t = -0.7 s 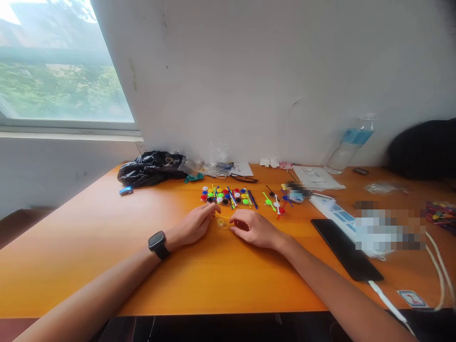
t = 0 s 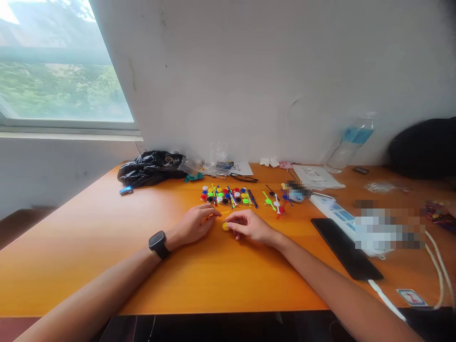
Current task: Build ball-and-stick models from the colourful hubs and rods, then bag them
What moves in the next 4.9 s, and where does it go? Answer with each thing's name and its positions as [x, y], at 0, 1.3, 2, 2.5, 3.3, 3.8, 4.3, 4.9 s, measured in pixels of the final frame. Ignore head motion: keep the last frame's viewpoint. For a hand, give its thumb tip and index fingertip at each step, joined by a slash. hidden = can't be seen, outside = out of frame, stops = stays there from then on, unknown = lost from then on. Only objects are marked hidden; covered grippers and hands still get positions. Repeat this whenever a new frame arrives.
yellow plastic rod: [224, 213] [221, 210] [225, 219] [227, 221] [229, 223] [225, 222] [226, 227] [226, 227]
left hand: [215, 216]/[222, 218] [217, 214]/[220, 215] [220, 219]/[222, 222] [223, 224]/[227, 224] [226, 227]/[221, 228] [219, 218]/[224, 212] [219, 223]/[230, 218] [224, 221]/[224, 216]
right hand: [225, 225]/[224, 225] [231, 221]/[226, 212] [234, 218]/[234, 221] [237, 218]/[240, 225] [233, 218]/[238, 225] [235, 210]/[236, 211] [233, 215]/[229, 213] [236, 204]/[232, 211]

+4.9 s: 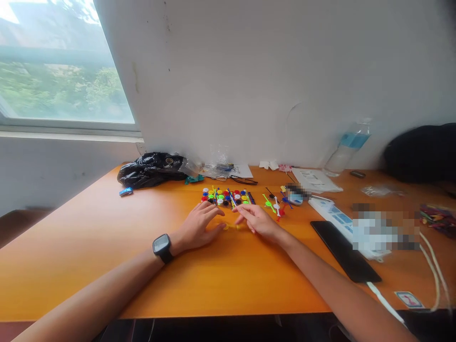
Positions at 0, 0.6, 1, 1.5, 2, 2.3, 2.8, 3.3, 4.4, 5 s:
blue hub-and-rod model: [286, 200] [286, 200] [286, 210] [286, 222] [286, 234] [241, 254] [233, 241] [226, 230] [220, 228] [220, 228]
green hub-and-rod model: [269, 203] [269, 203] [270, 214] [271, 228] [273, 243] [237, 281] [222, 250] [227, 232] stops
white hub-and-rod model: [276, 206] [276, 206] [279, 216] [283, 230] [286, 243] [250, 274] hidden hidden [236, 234] [236, 234]
black hub-and-rod model: [271, 196] [271, 196] [273, 196] [274, 197] [277, 235] [239, 267] [216, 250] [216, 230] [211, 228] [211, 228]
left hand: [225, 224]/[225, 218] [227, 233]/[232, 214] [228, 236]/[233, 215] [225, 229]/[230, 213] [219, 215]/[227, 210] [220, 216]/[227, 211] [224, 227]/[230, 220] [232, 246]/[230, 227] [213, 209]/[222, 212] [218, 165]/[206, 151]
right hand: [237, 207]/[232, 213] [236, 211]/[238, 218] [262, 194]/[269, 186] [269, 202]/[267, 196] [281, 253]/[270, 235] [252, 292]/[229, 276] [228, 255]/[212, 234] [228, 235]/[219, 219] [223, 156]/[223, 157] [237, 164]/[238, 169]

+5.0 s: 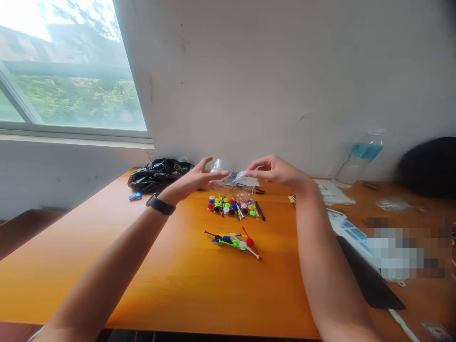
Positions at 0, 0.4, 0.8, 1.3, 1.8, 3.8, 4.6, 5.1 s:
clear plastic bag: [235, 179] [235, 177] [237, 173] [233, 191] [233, 191] hidden [240, 201] [236, 187]
left hand: [227, 174]/[215, 159] [235, 178]/[231, 166] [226, 172]/[220, 164] [231, 176]/[229, 171] [228, 170]/[220, 176] [226, 167]/[233, 164] [234, 191]/[263, 202] [238, 200]/[251, 183]
right hand: [246, 174]/[246, 179] [250, 178]/[249, 179] [254, 169]/[253, 168] [245, 185]/[238, 182] [246, 171]/[247, 171] [254, 180]/[248, 167] [239, 185]/[246, 180] [253, 194]/[246, 185]

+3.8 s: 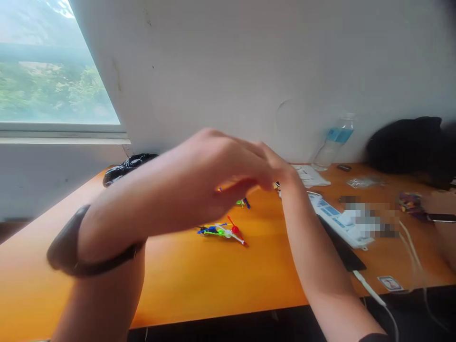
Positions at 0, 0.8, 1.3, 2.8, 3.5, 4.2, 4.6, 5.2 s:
red hub-and-rod model: [235, 230] [235, 230] [235, 230] [236, 232] [233, 225] [228, 158] [209, 171] [195, 174]
clear plastic bag: hidden [219, 190] [216, 177] [209, 175] [209, 175] [209, 175] [209, 172] [205, 169]
left hand: [201, 157]/[209, 153] [212, 181]/[244, 190] [219, 190]/[232, 172] [207, 195]/[216, 168] [205, 196]/[214, 169] [207, 194]/[215, 168] [209, 189]/[214, 162] [208, 181]/[210, 157]
right hand: [234, 169]/[228, 157] [217, 175]/[225, 169] [232, 183]/[226, 175] [232, 226]/[229, 220] [233, 217]/[232, 214] [239, 152]/[243, 153] [222, 163]/[222, 166] [224, 195]/[227, 197]

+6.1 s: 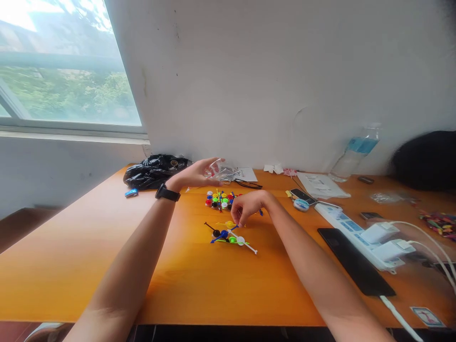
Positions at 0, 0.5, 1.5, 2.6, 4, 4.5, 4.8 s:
yellow plastic hub: [229, 224] [228, 225] [244, 155] hidden hidden hidden hidden
yellow plastic rod: [228, 224] [227, 226] [241, 154] hidden hidden hidden hidden
blue hub-and-rod model: [224, 234] [225, 234] [238, 161] hidden hidden hidden hidden
green hub-and-rod model: [233, 239] [233, 239] [233, 239] [233, 239] [249, 153] [229, 176] [234, 176]
white hub-and-rod model: [241, 240] [241, 240] [241, 240] [241, 240] [241, 161] [233, 172] [234, 172]
clear plastic bag: [221, 172] [221, 172] [222, 172] [217, 170] [228, 171] [231, 173] [239, 169]
left hand: [225, 185]/[226, 161] [223, 187]/[226, 164] [226, 185]/[228, 161] [224, 177]/[222, 159] [230, 184]/[232, 163] [237, 181]/[240, 159] [245, 186]/[239, 148]
right hand: [242, 231]/[239, 226] [236, 230]/[236, 226] [250, 157]/[253, 161] [234, 197]/[238, 198] [238, 154]/[243, 153] [235, 164]/[234, 161] [247, 156]/[242, 151]

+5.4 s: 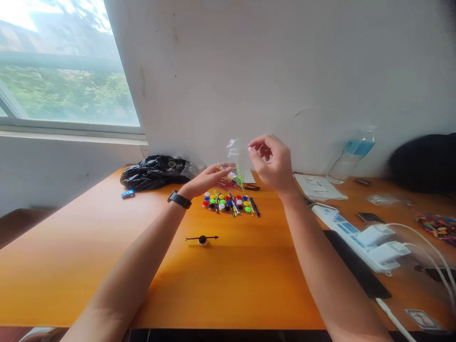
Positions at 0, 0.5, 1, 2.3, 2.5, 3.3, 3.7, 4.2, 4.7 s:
green hub-and-rod model: [239, 179] [228, 174] [237, 183] [245, 193] [250, 193] [250, 187] [243, 198] hidden hidden
black hub-and-rod model: [202, 239] [199, 244] [244, 149] [234, 181] [237, 179] [237, 178] [231, 189] [230, 182] [230, 181]
clear plastic bag: [237, 163] [221, 162] [234, 176] [236, 191] [241, 189] [241, 182] [235, 189] [234, 181] [234, 180]
left hand: [236, 172]/[241, 170] [228, 175]/[225, 165] [236, 189]/[235, 187] [235, 177]/[244, 180] [234, 179]/[243, 175] [229, 171]/[234, 163] [229, 182]/[233, 170] [227, 166]/[228, 162] [226, 164]/[226, 160]
right hand: [253, 149]/[250, 150] [200, 248]/[200, 245] [242, 149]/[245, 152] [240, 169]/[244, 172] [246, 167]/[252, 171] [247, 174]/[249, 176] [242, 177]/[243, 177] [247, 165]/[248, 163] [251, 161]/[250, 164]

